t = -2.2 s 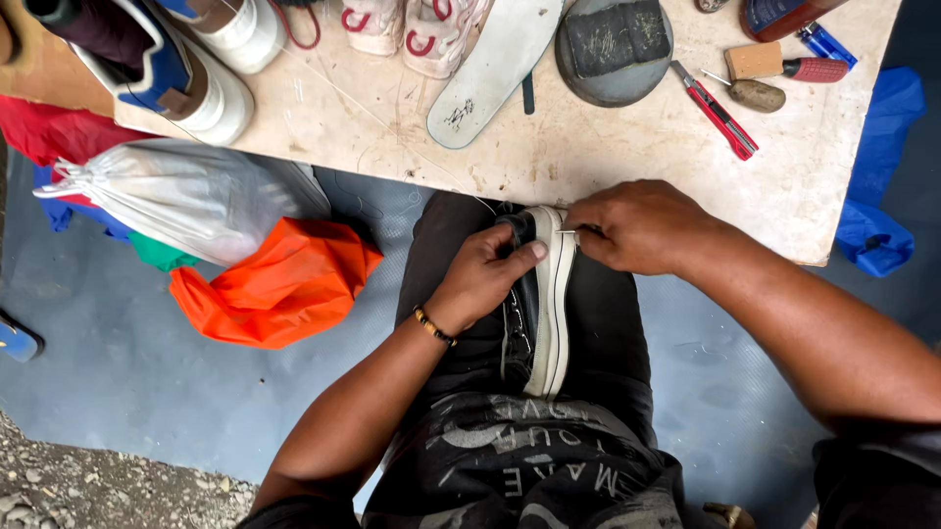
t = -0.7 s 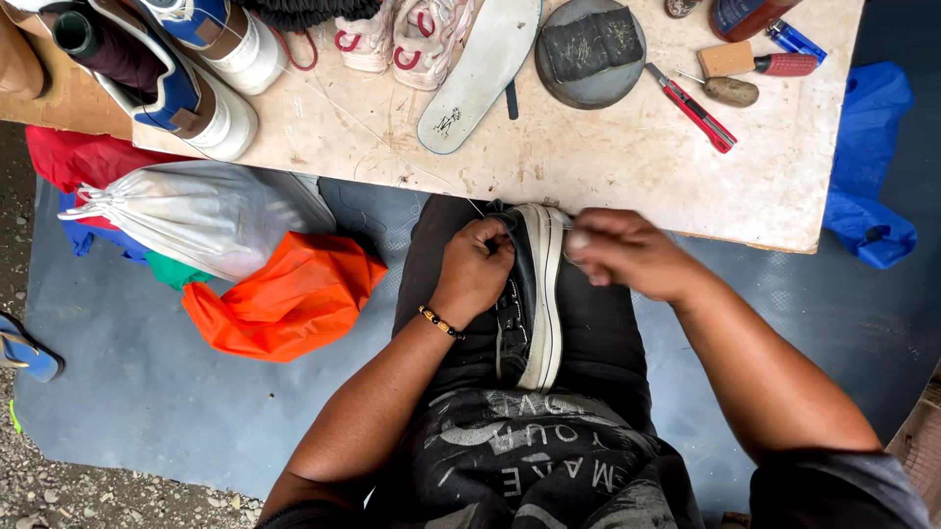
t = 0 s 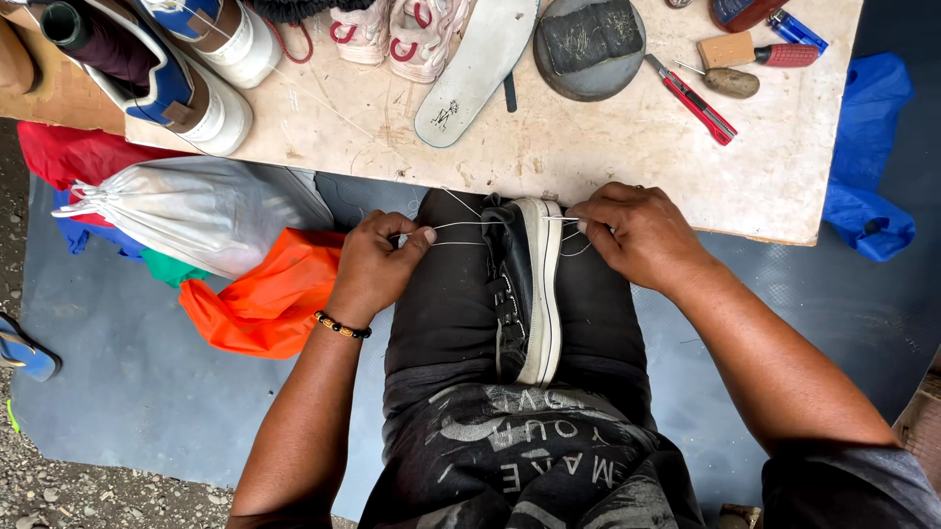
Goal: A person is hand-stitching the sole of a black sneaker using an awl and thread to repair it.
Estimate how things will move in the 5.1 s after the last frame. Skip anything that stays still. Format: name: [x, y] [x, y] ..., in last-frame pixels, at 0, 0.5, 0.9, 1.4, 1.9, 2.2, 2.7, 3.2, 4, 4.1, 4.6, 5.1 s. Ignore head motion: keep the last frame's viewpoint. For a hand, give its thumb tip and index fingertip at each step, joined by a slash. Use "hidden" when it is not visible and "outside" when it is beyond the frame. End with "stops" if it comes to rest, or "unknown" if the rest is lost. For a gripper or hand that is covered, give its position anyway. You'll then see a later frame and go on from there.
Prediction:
wooden-handled stitching awl: [573, 219] [580, 243] [583, 233] [583, 236] [658, 266] [844, 243] [579, 207] [589, 213] [590, 245] [581, 243] [577, 239] [561, 224]
white stitching thread: [462, 225] [474, 239] [492, 245] [494, 248] [499, 243] [493, 240] [495, 240] [474, 227] [466, 202] stops
left hand: [427, 229]/[420, 231] [442, 229]/[437, 250] [476, 234]/[482, 232] [486, 239]/[489, 241] [488, 243]/[494, 236] [497, 247]/[504, 239] [508, 241]/[507, 222] [488, 229]/[459, 243] [539, 239]/[535, 235] stops
right hand: [582, 220]/[571, 217] [588, 246]/[572, 242] [587, 236]/[578, 223] [589, 239]/[577, 227] [649, 245]/[637, 233] [925, 205]/[838, 235] [571, 217]/[565, 226] [547, 232]/[584, 236] [590, 247]/[568, 221] [581, 249]/[561, 221] [584, 246]/[560, 224] [580, 233]/[566, 228]

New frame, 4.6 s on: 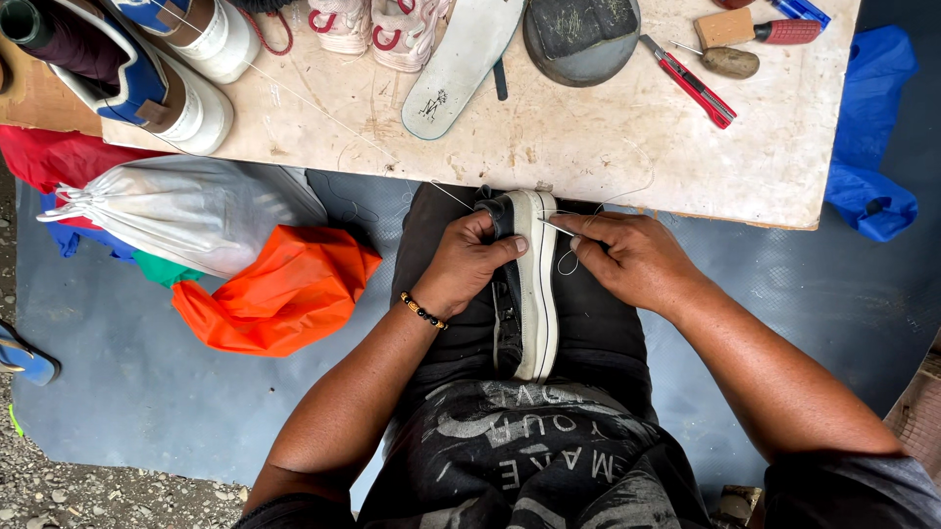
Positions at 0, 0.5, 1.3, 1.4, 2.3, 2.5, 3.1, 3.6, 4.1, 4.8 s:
wooden-handled stitching awl: [570, 234] [553, 218] [544, 218] [549, 213] [553, 216] [558, 215] [559, 219] [555, 216] [568, 218] [575, 218]
white stitching thread: [456, 198] [456, 198] [456, 198] [456, 198] [452, 238] [466, 233] [488, 228] [461, 200] [457, 196] [470, 223]
left hand: [535, 236]/[533, 225] [533, 235]/[530, 225] [528, 237]/[525, 226] [525, 233]/[522, 227] [423, 237]/[419, 230] [452, 240]/[451, 218] [481, 243]/[479, 238] [500, 220]/[504, 211] [506, 234]/[515, 216] [446, 222]/[451, 210]
right hand: [578, 241]/[552, 218] [573, 228]/[559, 222] [551, 222]/[558, 224] [555, 220]/[557, 220] [559, 222]/[556, 213] [561, 225]/[557, 208] [563, 229]/[557, 214] [550, 223]/[556, 214] [547, 225]/[575, 219] [582, 227]/[572, 222]

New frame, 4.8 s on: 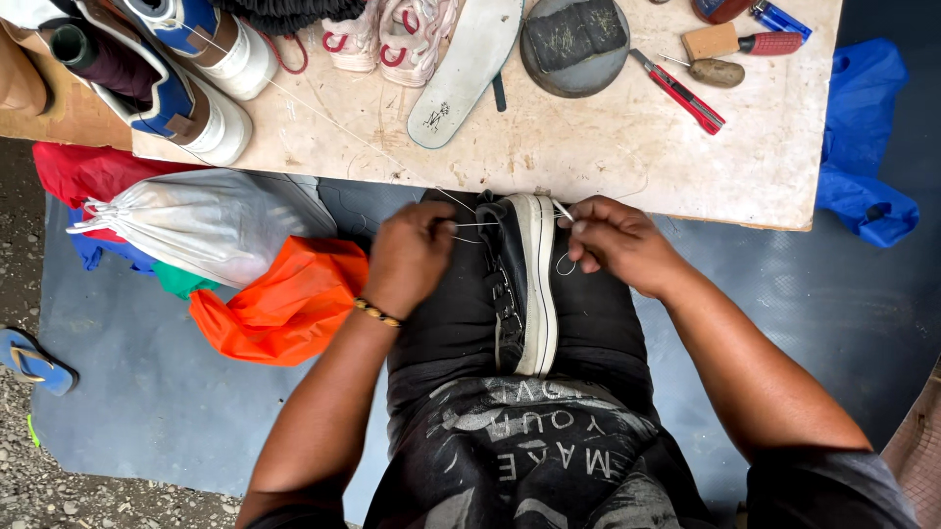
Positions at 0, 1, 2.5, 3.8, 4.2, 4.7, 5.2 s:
wooden-handled stitching awl: [570, 219] [666, 254] [623, 209] [556, 229] [546, 230] [560, 232] [554, 230]
white stitching thread: [470, 226] [473, 233] [473, 222] [458, 203] [458, 203] [457, 204] [478, 237]
left hand: [447, 224]/[452, 213] [436, 215]/[445, 229] [494, 231]/[478, 231] [533, 247]/[533, 228] [531, 244]/[530, 224] [494, 241]/[472, 233] [458, 238]/[471, 229]
right hand: [576, 228]/[567, 224] [666, 224]/[648, 201] [589, 213]/[595, 204] [573, 241]/[553, 230] [557, 234]/[554, 234] stops

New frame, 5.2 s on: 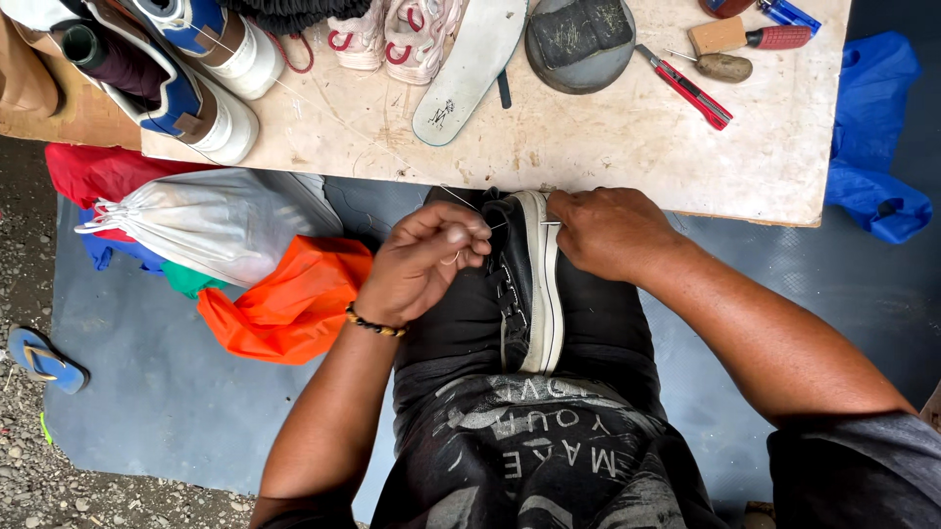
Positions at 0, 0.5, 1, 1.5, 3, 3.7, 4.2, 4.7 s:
wooden-handled stitching awl: [559, 223] [552, 220] [567, 223] [556, 234] [576, 224] [633, 256] [580, 232] [564, 216]
white stitching thread: [482, 231] [459, 217] [463, 201] [461, 199] [463, 220] [489, 240] [487, 240] [475, 209]
left hand: [462, 232]/[475, 223] [407, 216]/[417, 219] [500, 237]/[508, 216] [500, 229]/[504, 228] [414, 216]/[419, 217] [479, 229]/[481, 228] [493, 237]/[498, 231] [493, 236]/[496, 232]
right hand: [562, 229]/[559, 220] [551, 225]/[556, 216] [552, 230]/[565, 218] [551, 241]/[551, 252] [578, 225]/[570, 210] [626, 232]/[611, 224] [579, 235]/[573, 219] [572, 217]/[564, 215]

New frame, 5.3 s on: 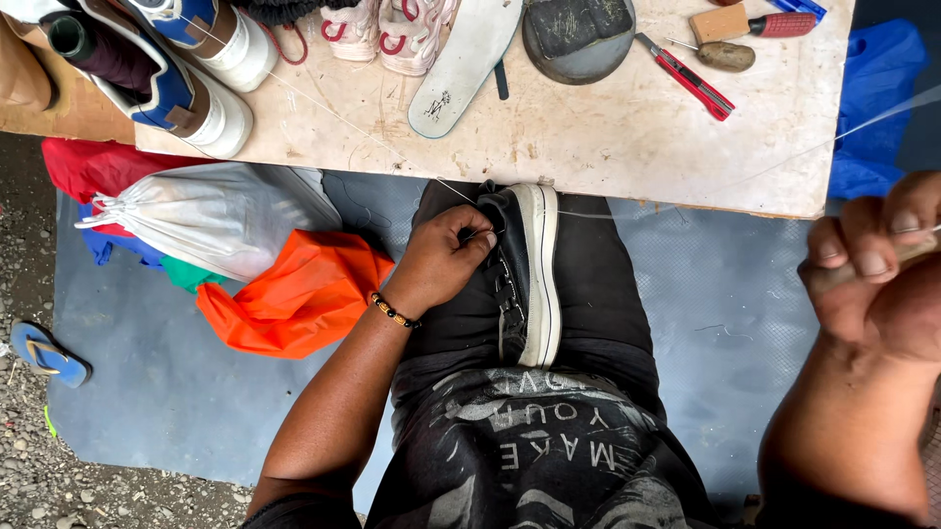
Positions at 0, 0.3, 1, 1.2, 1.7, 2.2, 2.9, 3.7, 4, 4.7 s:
wooden-handled stitching awl: [875, 262] [577, 210] [578, 211] [581, 213] [582, 244] [571, 240] [550, 223] [563, 223] [557, 223] [570, 225]
white stitching thread: [573, 215] [468, 203] [477, 218] [475, 216] [459, 193] [459, 193] [459, 193] [451, 191] [461, 223] [462, 197]
left hand: [488, 237]/[488, 240] [490, 235]/[491, 226] [475, 212]/[446, 229] [467, 209]/[442, 225] [532, 238]/[528, 227] [533, 240]/[533, 221] [528, 240]/[527, 225] [498, 226]/[482, 216] [436, 228]/[436, 225] [504, 236]/[516, 220]
right hand: outside/[917, 239] [564, 230]/[564, 197] [541, 230]/[578, 237] [551, 233]/[572, 235] [571, 245]/[557, 209] [574, 239]/[551, 217] [565, 229]/[554, 230] [567, 226]/[561, 195] [563, 228]/[557, 216] [543, 233]/[577, 224]

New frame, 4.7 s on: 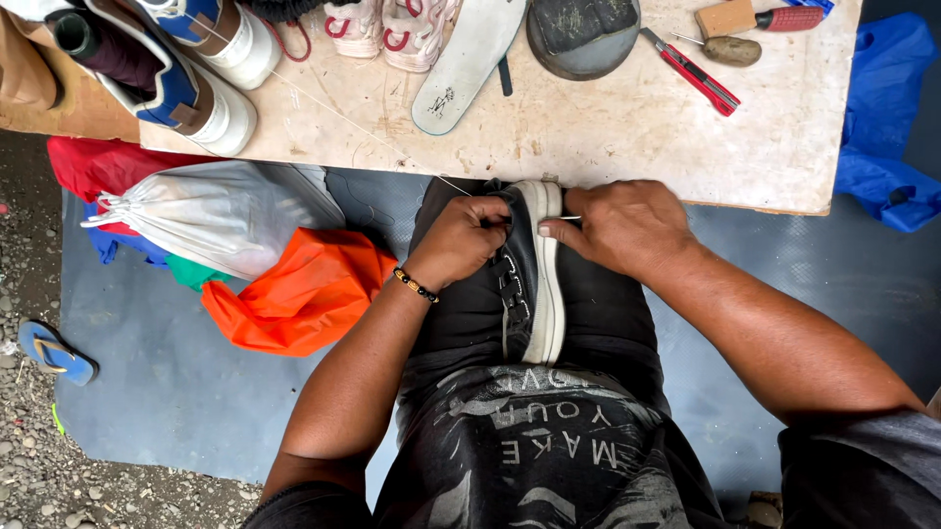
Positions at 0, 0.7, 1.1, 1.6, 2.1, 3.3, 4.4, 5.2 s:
black sneaker with white sole: [532, 272] [529, 269] [529, 269] [529, 269] [529, 269] [535, 270] [540, 247] [835, 264]
wooden-handled stitching awl: [573, 219] [574, 220] [568, 214] [821, 223] [575, 217] [574, 243] [543, 221] [897, 228]
white stitching thread: [465, 193] [486, 218] [478, 214] [484, 216] [477, 206] [461, 189] [461, 189] [470, 230]
left hand: [507, 231]/[519, 215] [464, 217]/[469, 210] [449, 206]/[452, 208] [455, 215]/[453, 216] [461, 207]/[439, 202] [522, 248]/[524, 234] [525, 245]/[524, 229] [438, 243]/[430, 229]
right hand: [546, 227]/[581, 218] [574, 225]/[565, 212] [573, 215]/[564, 211] [890, 190]/[873, 136] [560, 221]/[564, 237] [575, 245]/[551, 220] [558, 230]/[557, 230] outside/[827, 315]

